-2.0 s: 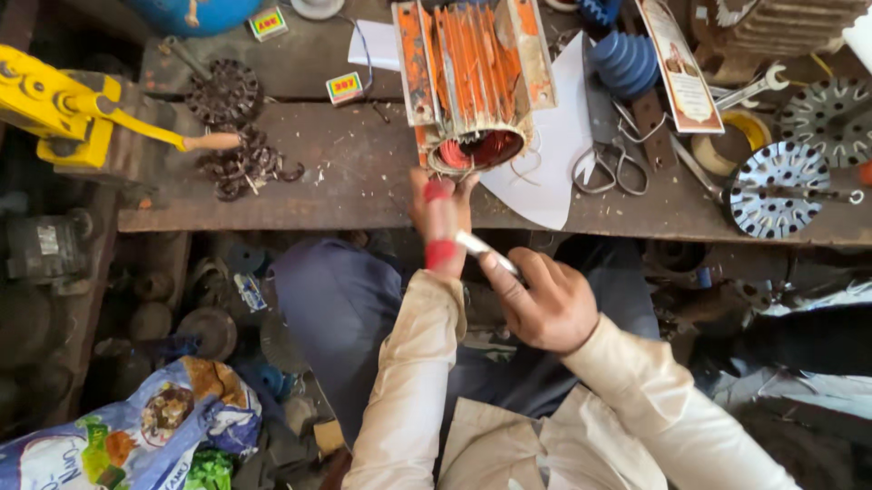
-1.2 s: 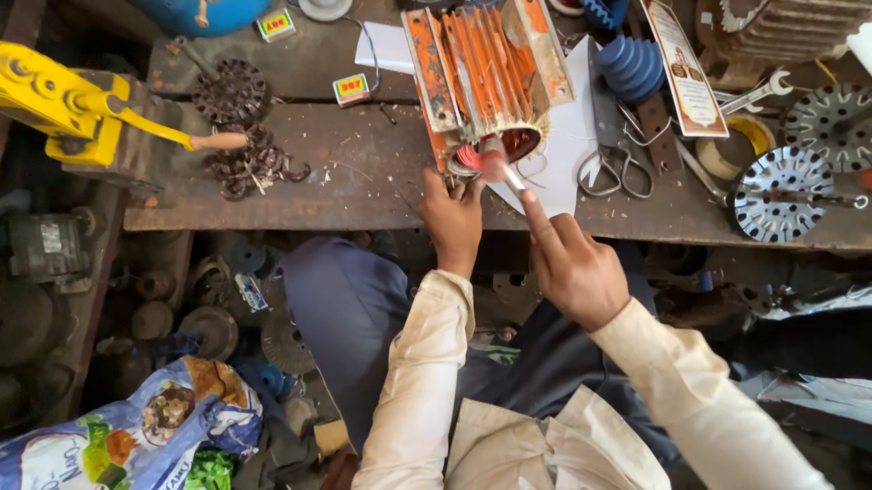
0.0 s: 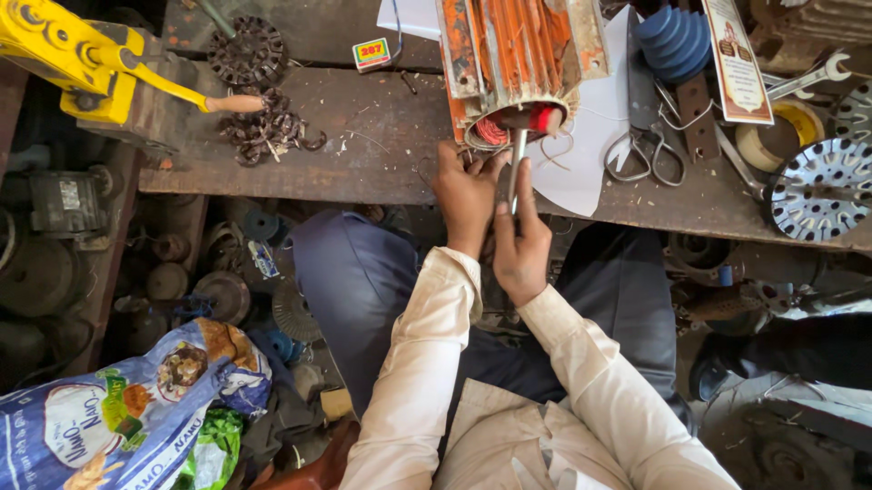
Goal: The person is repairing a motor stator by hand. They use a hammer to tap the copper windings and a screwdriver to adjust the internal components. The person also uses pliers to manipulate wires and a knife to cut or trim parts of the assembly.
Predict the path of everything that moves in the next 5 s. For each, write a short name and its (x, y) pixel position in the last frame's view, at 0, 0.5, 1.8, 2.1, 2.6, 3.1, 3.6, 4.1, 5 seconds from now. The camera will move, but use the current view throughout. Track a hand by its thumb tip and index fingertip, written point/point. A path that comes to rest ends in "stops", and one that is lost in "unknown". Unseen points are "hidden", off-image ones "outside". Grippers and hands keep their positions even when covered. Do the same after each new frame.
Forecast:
red-tipped mallet with black grip: (514, 195) (541, 214) (540, 208) (640, 177) (640, 154) stops
thin white lacing string: (471, 152) (472, 143) (478, 152) (503, 146) (523, 156) (536, 134) (503, 131) (497, 130) (536, 125)
left hand: (508, 151)/(474, 148) (501, 142)/(473, 146) (510, 149)/(478, 143) (504, 165)/(481, 150) (524, 172)/(525, 163) (491, 161)/(491, 169) (444, 150)/(467, 163) (453, 153)/(472, 173) (508, 124)/(510, 124)
right hand: (506, 208)/(532, 163) (540, 226)/(532, 187) (534, 226)/(548, 175) (623, 206)/(637, 152) (546, 180)/(536, 158) (588, 153)/(571, 169) (524, 138)/(520, 122) (528, 136)/(507, 116) (621, 98)/(574, 134)

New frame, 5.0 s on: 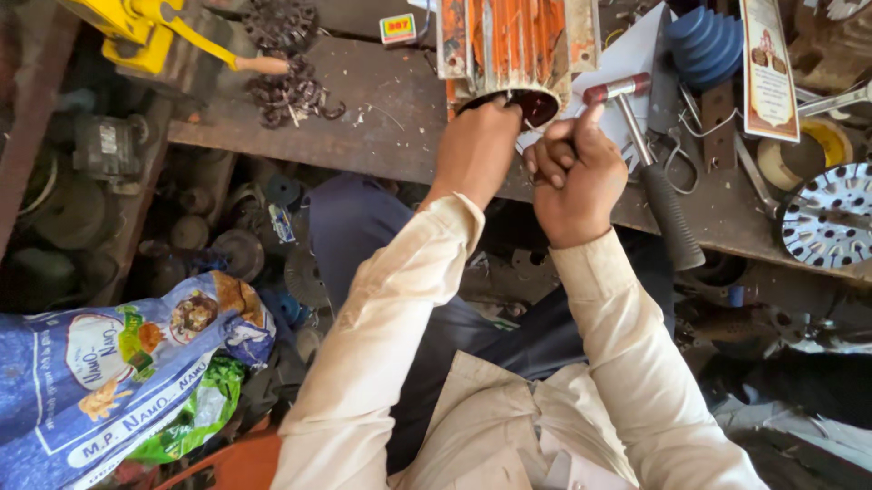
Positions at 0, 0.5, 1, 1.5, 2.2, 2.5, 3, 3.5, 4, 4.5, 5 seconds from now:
thin white lacing string: (529, 128) (523, 140) (499, 142) (513, 146) (508, 140) (505, 140) (494, 141) (490, 145) (493, 144) (491, 142) (476, 141)
left hand: (506, 124)/(508, 125) (499, 130)/(510, 106) (497, 167)/(498, 148) (513, 143)/(505, 136) (508, 140)/(510, 139) (513, 159)/(520, 162) (491, 151)/(478, 154) (473, 147)/(464, 143) (478, 148)/(450, 144) (461, 161)/(448, 150) (463, 166)/(458, 166)
right hand: (610, 109)/(560, 140) (555, 134)/(537, 129) (502, 179)/(505, 170) (510, 176)/(513, 166) (535, 129)/(534, 129) (530, 132)/(535, 136) (502, 159)/(507, 146) (492, 163)/(499, 139) (492, 172)/(506, 132) (491, 177)/(499, 140) (485, 174)/(482, 143)

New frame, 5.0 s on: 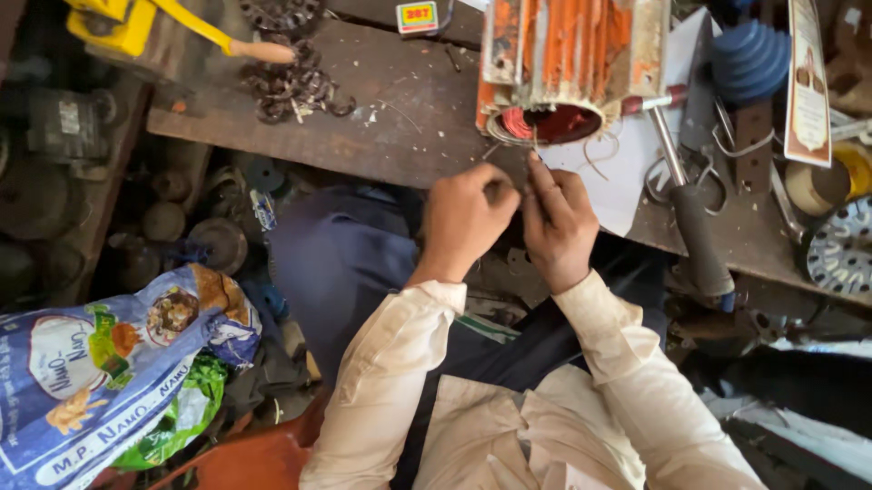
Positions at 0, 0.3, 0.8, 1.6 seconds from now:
thin white lacing string: (526, 148) (524, 148) (536, 175) (558, 156)
left hand: (506, 174)/(498, 173) (500, 150)/(485, 153) (520, 180)/(520, 170) (557, 143)/(553, 140)
right hand: (533, 187)/(538, 153) (538, 192)/(547, 155) (538, 192)/(539, 171) (592, 157)/(579, 150)

